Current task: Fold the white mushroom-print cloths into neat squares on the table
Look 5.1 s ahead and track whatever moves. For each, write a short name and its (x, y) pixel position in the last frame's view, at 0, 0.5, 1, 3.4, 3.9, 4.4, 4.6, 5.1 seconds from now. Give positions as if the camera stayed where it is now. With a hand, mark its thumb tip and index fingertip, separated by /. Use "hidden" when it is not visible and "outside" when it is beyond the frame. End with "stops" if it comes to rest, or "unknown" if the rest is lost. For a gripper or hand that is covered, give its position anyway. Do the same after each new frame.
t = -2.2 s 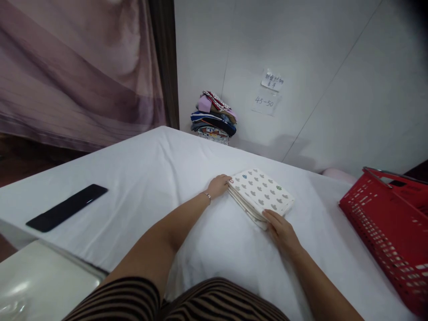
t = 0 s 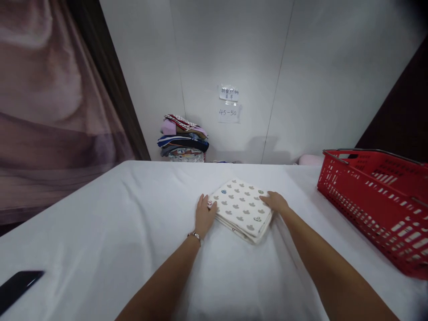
folded white mushroom-print cloth stack: (241, 208) (246, 219) (257, 235) hidden hidden (257, 238) (255, 244) (255, 241)
left hand: (215, 203)/(210, 196) (216, 203)/(209, 195) (230, 237)/(219, 225) (126, 319)/(131, 284) unknown
right hand: (261, 197)/(266, 193) (269, 219)/(274, 218) (285, 234)/(288, 249) unknown

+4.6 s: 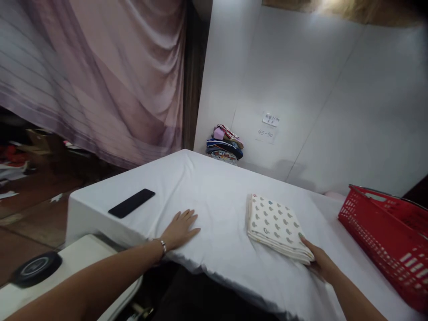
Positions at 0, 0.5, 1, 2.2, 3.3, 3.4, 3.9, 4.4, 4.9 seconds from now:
folded white mushroom-print cloth stack: (276, 226) (276, 225) (278, 223) (255, 216) stops
left hand: (198, 230)/(198, 216) (201, 224)/(199, 216) (260, 216)/(254, 218) (243, 220)/(244, 225) (244, 228)/(243, 237) (245, 230)/(243, 238) (241, 232)/(240, 238) (250, 237)/(245, 242) (249, 233)/(246, 239)
right hand: (299, 237)/(296, 244) (298, 234)/(298, 240) (298, 232)/(297, 238) (262, 219)/(261, 218) (252, 238)/(244, 233) (250, 244)/(243, 235) (256, 229)/(255, 222) (256, 234)/(251, 225) (254, 238)/(251, 226)

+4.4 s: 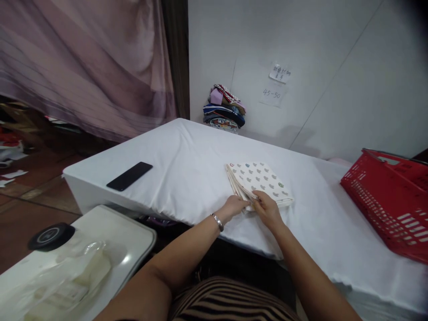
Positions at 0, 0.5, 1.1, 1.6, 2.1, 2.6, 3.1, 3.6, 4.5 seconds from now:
left hand: (250, 203)/(245, 207) (249, 200)/(246, 205) (245, 195)/(239, 203) (243, 198)/(241, 202) (240, 194)/(240, 199) (243, 193)/(238, 196) (241, 193)/(238, 195) stops
right hand: (256, 200)/(251, 193) (254, 204)/(251, 193) (257, 199)/(256, 190) (254, 206)/(249, 197) (252, 209)/(242, 202) (251, 206)/(245, 196) (252, 182)/(253, 175) (253, 172)/(256, 166) (230, 169)/(231, 163)

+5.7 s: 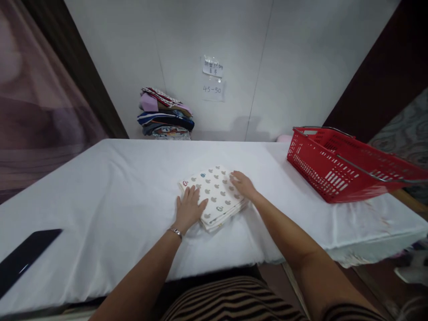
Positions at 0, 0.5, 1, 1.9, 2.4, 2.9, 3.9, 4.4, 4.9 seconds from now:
folded white mushroom-print cloth stack: (215, 195) (216, 197) (217, 196) (235, 183) (234, 185) (234, 185) (235, 186) (234, 187) (231, 186)
left hand: (205, 200)/(199, 190) (202, 197)/(198, 190) (189, 182)/(181, 179) (205, 195)/(210, 190) (206, 196)/(210, 192) (205, 197)/(211, 194) (206, 201)/(215, 194) (215, 200)/(220, 198) (224, 197)/(227, 189)
right hand: (231, 180)/(230, 174) (241, 192)/(246, 196) (240, 190)/(242, 189) (243, 204)/(240, 199) (252, 208)/(244, 202) (255, 206)/(246, 201) (254, 212)/(245, 202) (240, 215)/(232, 203) (239, 188)/(242, 179)

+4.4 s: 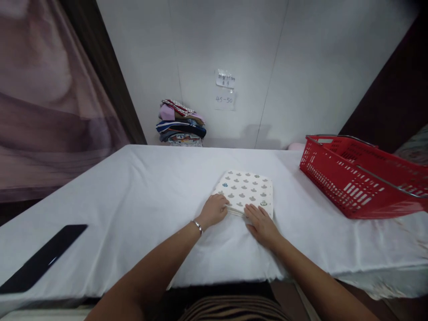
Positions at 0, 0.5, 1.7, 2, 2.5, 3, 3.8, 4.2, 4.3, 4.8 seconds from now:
folded white mushroom-print cloth stack: (244, 193) (241, 192) (243, 193) (244, 194) (243, 194) (229, 199) stops
left hand: (225, 206)/(230, 204) (234, 203)/(237, 195) (235, 203)/(236, 194) (235, 203)/(236, 195) (222, 184)/(218, 183) (202, 195)/(200, 197) (216, 185)/(213, 180) (212, 174)/(207, 177) (211, 175)/(206, 177) (215, 178)/(208, 174)
right hand: (251, 224)/(242, 210) (249, 195)/(253, 186) (269, 189)/(270, 193) (269, 188)/(269, 191) (265, 192)/(274, 187) (250, 195)/(257, 184) (237, 195)/(244, 186) stops

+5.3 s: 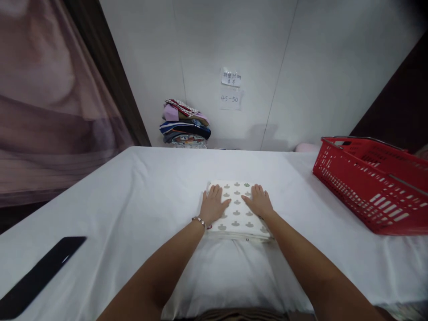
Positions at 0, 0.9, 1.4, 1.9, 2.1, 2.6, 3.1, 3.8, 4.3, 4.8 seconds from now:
folded white mushroom-print cloth stack: (237, 210) (237, 208) (226, 206) (221, 207) (219, 204) (221, 199) (222, 202) (223, 203) (221, 206) (228, 213)
right hand: (244, 197)/(253, 187) (262, 208)/(267, 199) (250, 227)/(256, 211) (248, 194)/(249, 188) (244, 203)/(245, 196) (245, 204)/(251, 198) (251, 210)/(255, 204) (249, 220)/(254, 228) (246, 221)/(253, 230) unknown

